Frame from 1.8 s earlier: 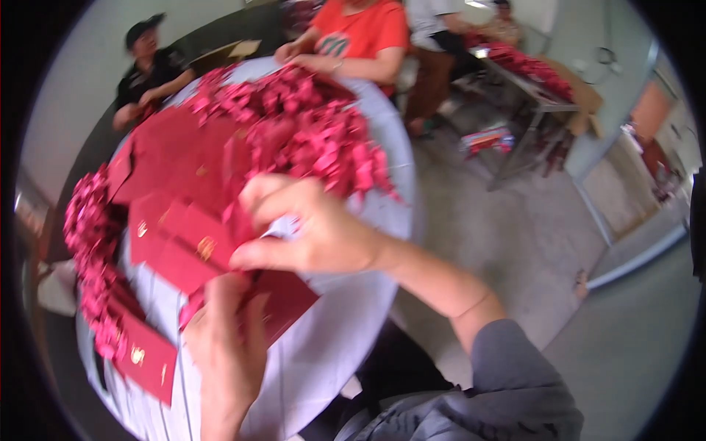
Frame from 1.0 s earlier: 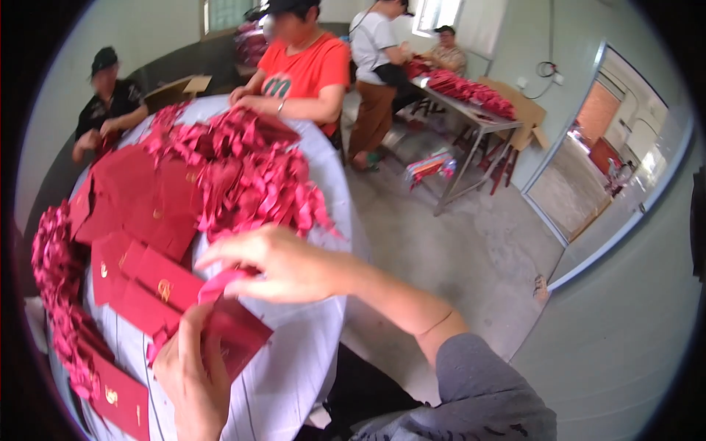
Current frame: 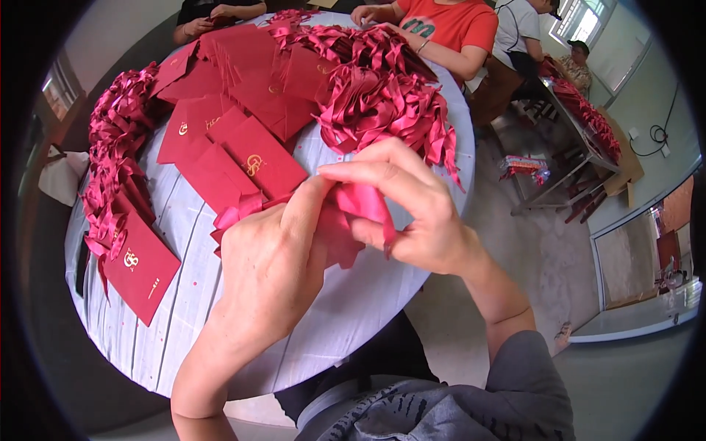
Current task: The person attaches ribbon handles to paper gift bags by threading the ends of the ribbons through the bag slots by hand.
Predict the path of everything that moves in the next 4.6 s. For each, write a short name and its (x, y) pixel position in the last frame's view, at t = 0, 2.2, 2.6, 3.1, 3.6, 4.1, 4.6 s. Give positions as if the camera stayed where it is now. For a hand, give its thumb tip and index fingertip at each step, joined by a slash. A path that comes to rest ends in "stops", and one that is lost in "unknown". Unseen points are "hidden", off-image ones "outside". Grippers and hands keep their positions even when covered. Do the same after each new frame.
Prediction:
red paper gift bag with gold logo: (333, 237) (328, 265) (301, 287) (297, 300) (304, 307) (256, 345) (150, 326)
pink satin ribbon handle: (360, 205) (306, 155) (305, 198) (299, 248) (299, 257) (265, 283) (145, 266)
left hand: (314, 234)/(323, 180) (327, 229)/(312, 183) (273, 237)/(267, 204) (249, 243)/(280, 268) (244, 228)/(264, 229) (165, 242)/(183, 239) (70, 241)/(81, 218)
right hand: (361, 216)/(330, 171) (316, 154)/(308, 187) (299, 159)/(309, 169) (306, 182)/(317, 182) (306, 205)/(307, 191) (275, 218)/(284, 217) (139, 209)/(150, 206)

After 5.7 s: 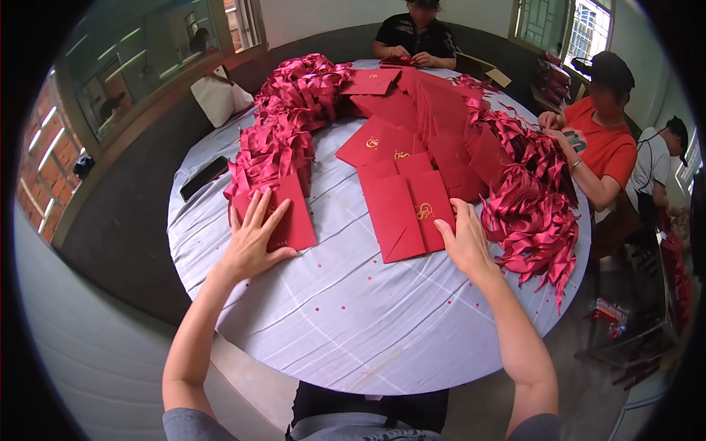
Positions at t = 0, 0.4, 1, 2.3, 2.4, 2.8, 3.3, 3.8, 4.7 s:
red paper gift bag with gold logo: (281, 218) (277, 180) (273, 190) stops
red paper gift bag with gold logo: (410, 214) (410, 214) (418, 214) (437, 247) (439, 246) (443, 248) (441, 244) (390, 252) (400, 239)
left hand: (297, 260)/(286, 206) (280, 208)/(283, 167) (322, 196)/(329, 170) (369, 228)/(384, 216) (371, 229)/(387, 220) (377, 231)/(389, 222) (390, 233)/(390, 223) (334, 209)/(332, 205) (358, 214)/(358, 204)
right hand: (439, 221)/(455, 199) (443, 218)/(458, 201) (438, 220)/(449, 208) (435, 237)/(442, 228) (433, 239)/(441, 228) (434, 239)/(442, 228) (432, 243)/(436, 240) (539, 186)/(536, 176) (506, 267)/(508, 260)

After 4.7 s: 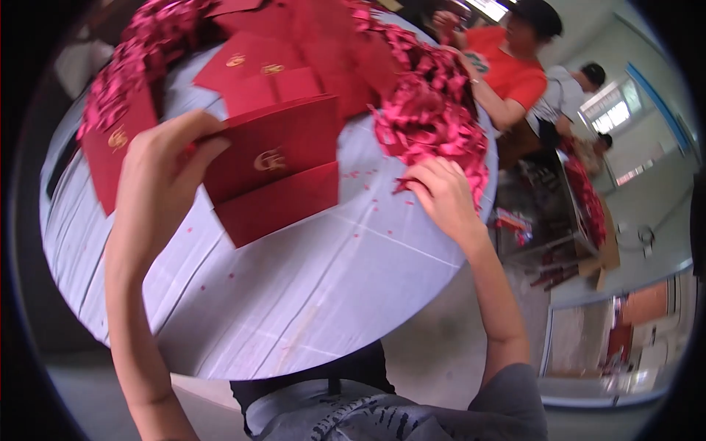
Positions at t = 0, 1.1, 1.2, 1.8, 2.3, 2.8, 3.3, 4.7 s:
red paper gift bag with gold logo: (274, 168) (278, 188) (275, 188) (271, 195) (278, 187) (311, 187) (316, 185) (320, 177)
pink satin ribbon handle: (410, 183) (301, 165) (301, 168) (301, 180) (303, 232) (331, 238) (323, 208) (393, 203)
left hand: (215, 146)/(213, 133) (230, 145)/(246, 136) (233, 147)/(248, 136) (247, 158)/(257, 141) (247, 164)/(260, 131) (273, 188)/(273, 157) (272, 183)/(270, 158) (284, 154)/(303, 131)
right hand: (411, 184)/(412, 176) (273, 154)/(283, 153) (272, 154)/(283, 155) (275, 160)/(287, 163) (297, 121)/(311, 111) (292, 145)/(300, 153) (238, 51)/(235, 60) (457, 230)/(461, 212)

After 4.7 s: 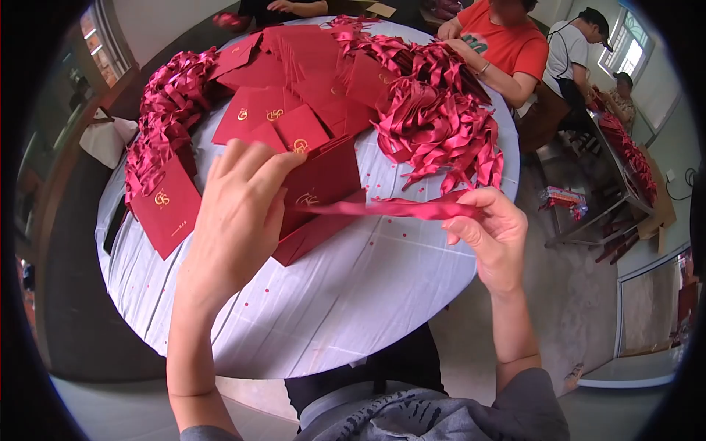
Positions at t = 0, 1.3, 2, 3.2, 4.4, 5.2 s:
red paper gift bag with gold logo: (313, 201) (338, 210) (344, 207) (339, 222) (346, 215) (343, 216)
pink satin ribbon handle: (386, 208) (352, 230) (368, 239) (356, 251) (350, 221) (332, 196)
left hand: (281, 189)/(289, 169) (327, 170)/(342, 154) (336, 185)/(346, 163) (325, 206)/(329, 178) (319, 213)/(328, 199) (335, 211)/(329, 185)
right hand: (452, 221)/(456, 203) (361, 183)/(367, 196) (368, 181)/(372, 195) (357, 180)/(354, 168) (315, 138)/(320, 146) (342, 163)/(330, 174)

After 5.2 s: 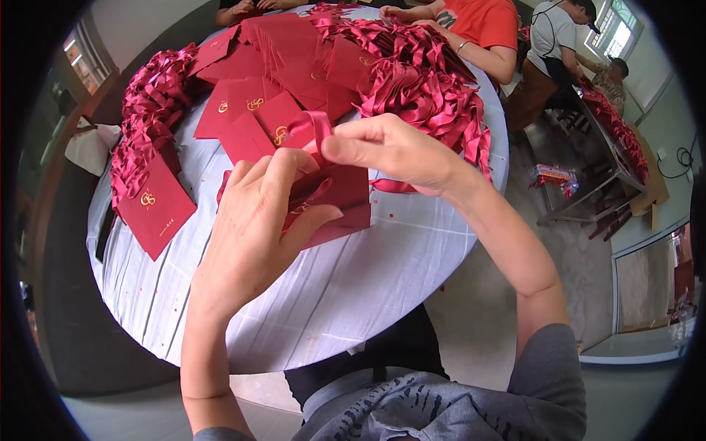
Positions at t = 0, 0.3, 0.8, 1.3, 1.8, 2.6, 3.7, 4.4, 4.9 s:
red paper gift bag with gold logo: (325, 202) (322, 209) (319, 247) (322, 267) (314, 276) (318, 219) (318, 243) (295, 251) (320, 228)
pink satin ribbon handle: (314, 182) (311, 176) (301, 207) (305, 229) (300, 232) (305, 165) (290, 165) (339, 164) (322, 131)
pink satin ribbon handle: hidden hidden hidden hidden hidden hidden (377, 153) (317, 225) (333, 196)
left hand: (318, 197)/(309, 171) (294, 192)/(299, 167) (235, 223)/(255, 236) (260, 224)/(270, 197) (263, 206)/(259, 215) (232, 179)/(220, 163) (266, 245)/(259, 226) (259, 243)/(262, 227) (262, 210)/(268, 201)
right hand: (321, 148)/(311, 160) (306, 138)/(320, 155) (312, 155)/(317, 170) (310, 184)/(315, 198) (307, 206)/(323, 210) (323, 120)/(317, 146) (368, 160)/(370, 157) (301, 227)/(299, 213) (308, 202)/(311, 191)

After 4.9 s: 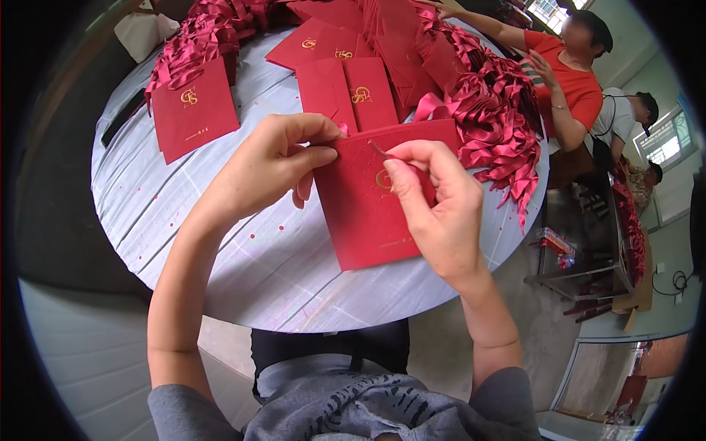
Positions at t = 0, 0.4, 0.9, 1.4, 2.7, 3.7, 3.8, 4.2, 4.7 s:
red paper gift bag with gold logo: (381, 196) (371, 196) (372, 170) (392, 166) (375, 201) (396, 186) (396, 183) (375, 194) (397, 175)
pink satin ribbon handle: (426, 108) (408, 113) (420, 98) (427, 101) hidden hidden hidden hidden (442, 117)
pink satin ribbon handle: (417, 171) (394, 187) (397, 190) (405, 203) (394, 212) (365, 184) (362, 182) (414, 203) (391, 195)
left hand: (331, 153)/(338, 148) (329, 153)/(338, 153) (339, 171)/(345, 150) (354, 181)/(368, 159) (345, 189)/(353, 160) (359, 193)/(379, 173) (355, 193)/(375, 171) (355, 178)/(362, 161) (356, 163)/(370, 143)
right hand: (390, 166)/(397, 157) (366, 177)/(380, 176) (369, 184)/(384, 181) (379, 189)/(400, 191) (382, 160)/(396, 171) (302, 39)/(310, 56) (299, 40)/(305, 55) (388, 142)/(415, 142) (407, 213)/(412, 195)

